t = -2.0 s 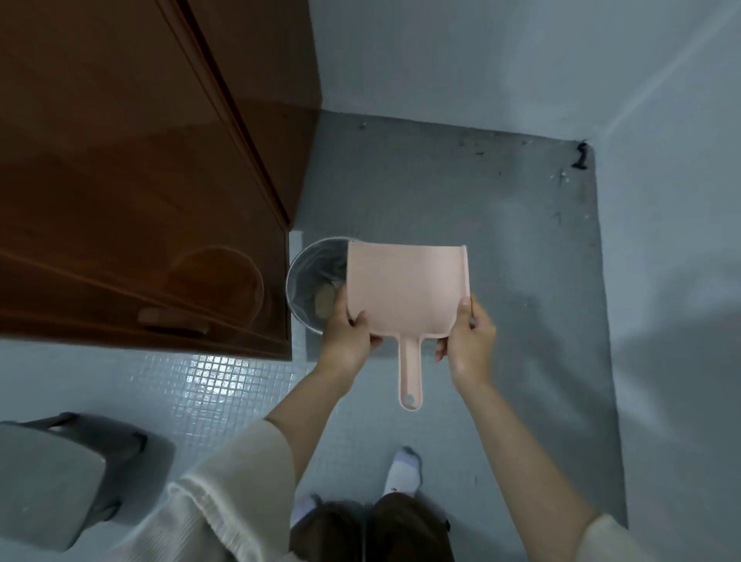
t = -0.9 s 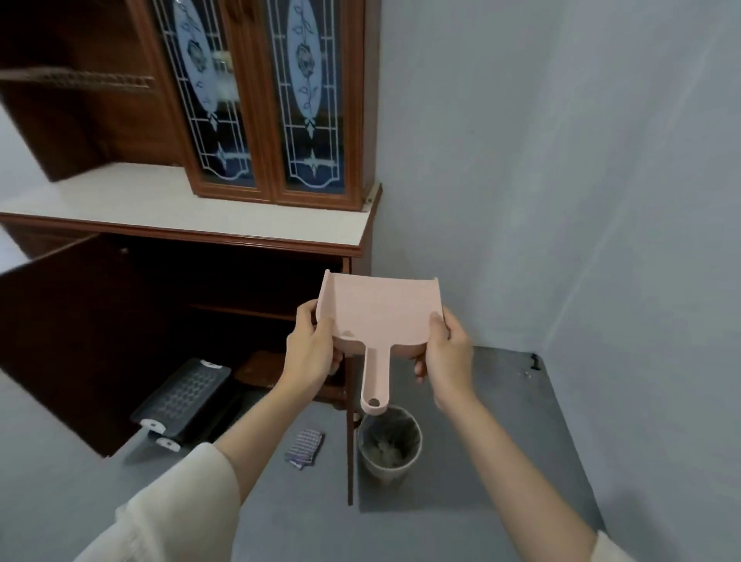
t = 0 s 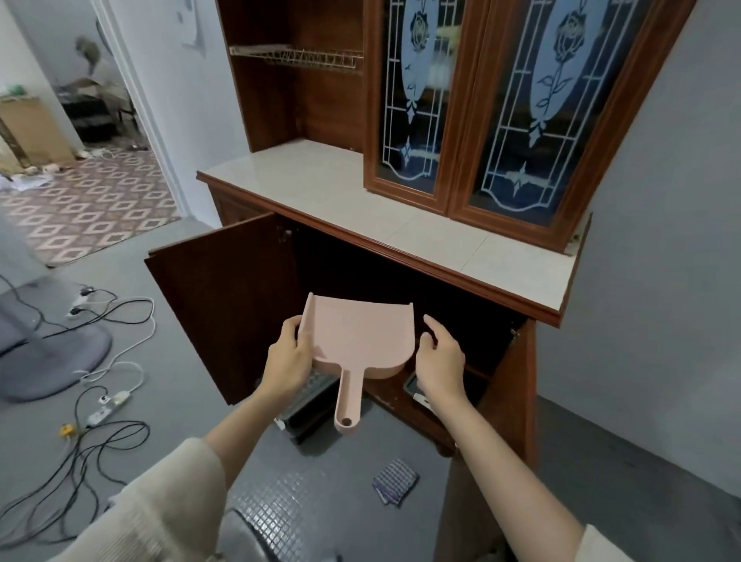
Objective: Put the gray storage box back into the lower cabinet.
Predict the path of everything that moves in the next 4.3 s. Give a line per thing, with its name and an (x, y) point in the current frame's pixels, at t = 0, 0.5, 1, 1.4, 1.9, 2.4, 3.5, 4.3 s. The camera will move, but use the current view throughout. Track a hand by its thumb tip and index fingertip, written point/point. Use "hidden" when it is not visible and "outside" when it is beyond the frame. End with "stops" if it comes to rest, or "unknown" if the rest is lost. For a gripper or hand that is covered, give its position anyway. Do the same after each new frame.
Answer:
pink plastic dustpan: (361, 341) (376, 276) (386, 292) (384, 337) (381, 419) (375, 424) (369, 439) (365, 442)
blue and white checkered cloth: (395, 482) (395, 482) (395, 482) (395, 482) (395, 482) (395, 482) (395, 482) (391, 461)
left hand: (308, 320)/(307, 312) (346, 267)/(345, 260) (364, 287)/(369, 281) (364, 334)/(369, 328) (366, 413)/(371, 406) (363, 416)/(368, 408) (355, 430)/(356, 425) (381, 453)/(386, 445)
right hand: (427, 328)/(424, 313) (411, 290)/(409, 286) (419, 314)/(424, 306) (409, 358)/(412, 353) (398, 434)/(405, 429) (392, 438)/(399, 433) (390, 455)/(393, 458) (399, 452)/(400, 454)

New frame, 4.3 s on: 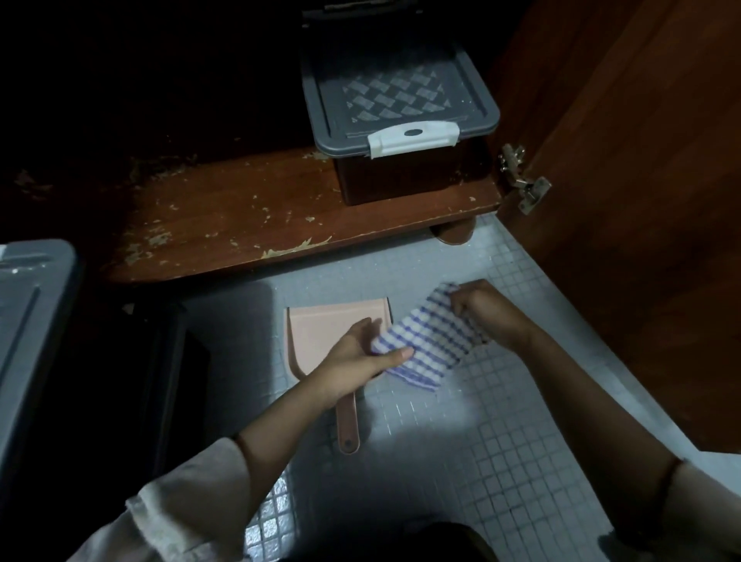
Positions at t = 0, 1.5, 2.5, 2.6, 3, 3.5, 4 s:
blue and white checkered cloth: (428, 338) (336, 351) (327, 354) stops
gray lidded storage box: (23, 342) (23, 342) (8, 445) (9, 444) (47, 370) outside hidden
left hand: (413, 349)/(385, 320) (288, 334)/(287, 293) outside outside outside unknown
right hand: (442, 305)/(450, 306) (358, 342)/(360, 326) outside/(37, 316) (8, 458)/(46, 320) (82, 346)/(111, 230) unknown

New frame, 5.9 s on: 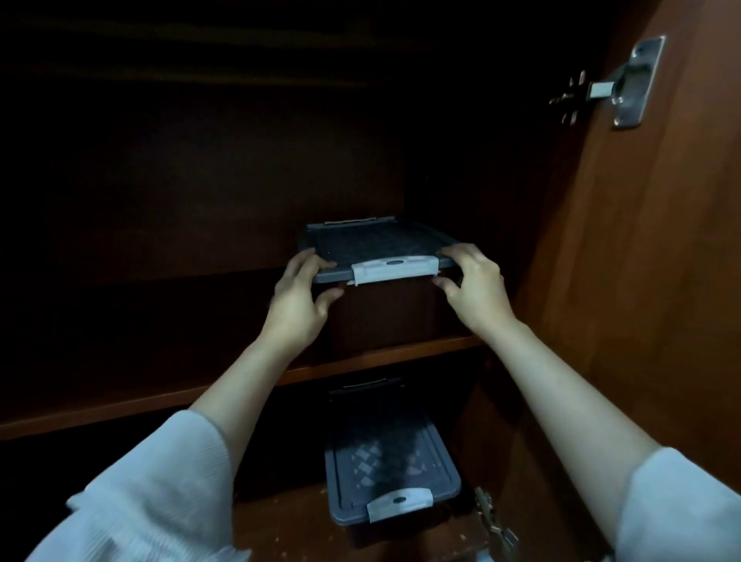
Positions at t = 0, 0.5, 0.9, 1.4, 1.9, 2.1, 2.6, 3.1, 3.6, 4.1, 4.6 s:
left hand: (338, 287)/(331, 265) (347, 276)/(340, 248) (206, 407)/(205, 416) outside outside outside outside outside outside outside outside
right hand: (436, 276)/(438, 250) (441, 284)/(439, 231) (291, 379)/(289, 383) outside outside outside outside (87, 392)/(159, 378) (162, 302)/(164, 312) (9, 405)/(85, 304) (87, 382)/(117, 320)

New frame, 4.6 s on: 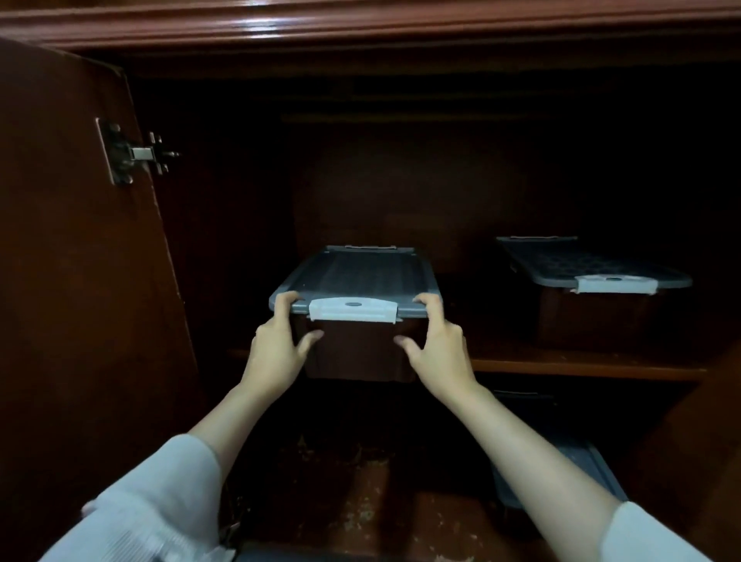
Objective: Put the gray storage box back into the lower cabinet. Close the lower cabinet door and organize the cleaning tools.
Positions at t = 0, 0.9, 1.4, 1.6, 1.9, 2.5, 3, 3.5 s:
gray lidded storage box: (357, 299) (370, 277) stops
brown wooden cabinet door: (87, 278) (87, 278) (87, 278) (87, 278) (87, 278) (87, 278) outside outside
left hand: (320, 332)/(298, 298) (332, 295)/(317, 272) (292, 322)/(286, 304) (265, 332)/(265, 362) (214, 345)/(234, 355) unknown
right hand: (397, 336)/(413, 299) (403, 299)/(413, 271) (425, 306)/(430, 307) (392, 323)/(400, 344) (346, 383)/(355, 410) outside unknown

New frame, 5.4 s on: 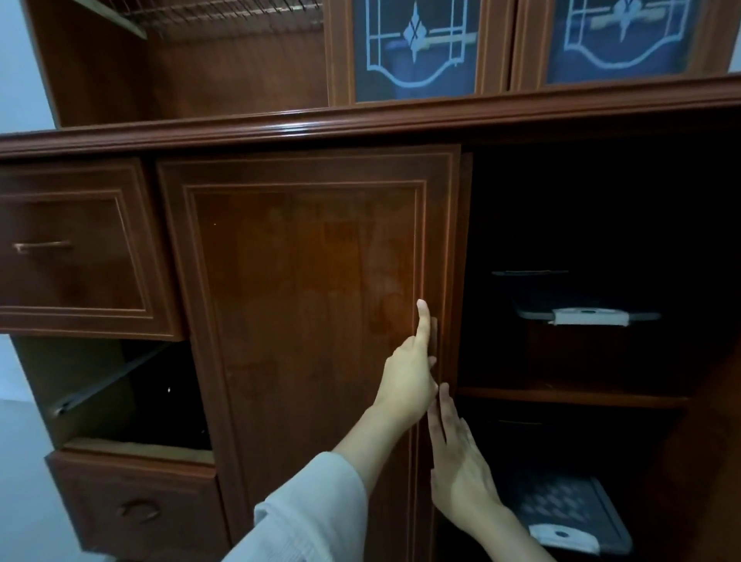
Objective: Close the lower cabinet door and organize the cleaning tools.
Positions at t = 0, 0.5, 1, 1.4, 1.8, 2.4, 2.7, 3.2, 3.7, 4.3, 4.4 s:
brown wooden cabinet door: (324, 348) (313, 348) (301, 348) (307, 353) stops
brown wooden cabinet door: outside outside outside outside outside outside outside outside outside (621, 400) (619, 395)

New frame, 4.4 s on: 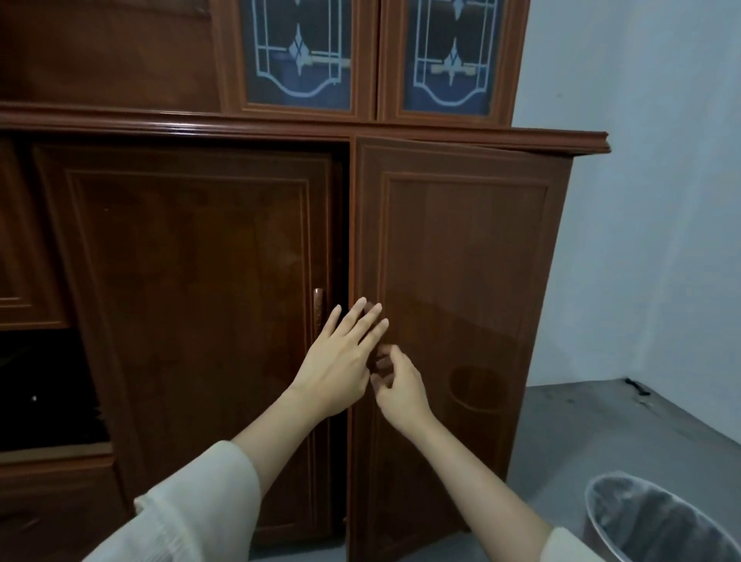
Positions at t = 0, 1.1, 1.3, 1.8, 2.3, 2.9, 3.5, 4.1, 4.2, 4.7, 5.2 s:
pink plastic dustpan: outside outside outside outside outside outside outside outside (349, 539) (271, 482) (194, 429)
blue and white checkered cloth: outside outside outside outside outside outside outside (361, 558) (349, 530) (272, 471) (196, 422)
brown wooden cabinet door: (449, 336) (451, 322) (453, 316) (447, 315) (418, 415) stops
left hand: (371, 349)/(389, 307) (349, 350)/(355, 328) (347, 340)/(354, 318) (366, 326)/(367, 309) (376, 481)/(371, 498) outside outside outside (317, 536)/(301, 543) (231, 470)/(215, 483) (152, 442)/(134, 450)
right hand: (372, 372)/(373, 347) (368, 376)/(373, 326) (371, 366)/(374, 317) (372, 369)/(370, 318) (423, 471)/(428, 495) outside outside (402, 546)/outside (390, 515)/(396, 532) (324, 449)/(318, 444) (252, 416)/(256, 411)

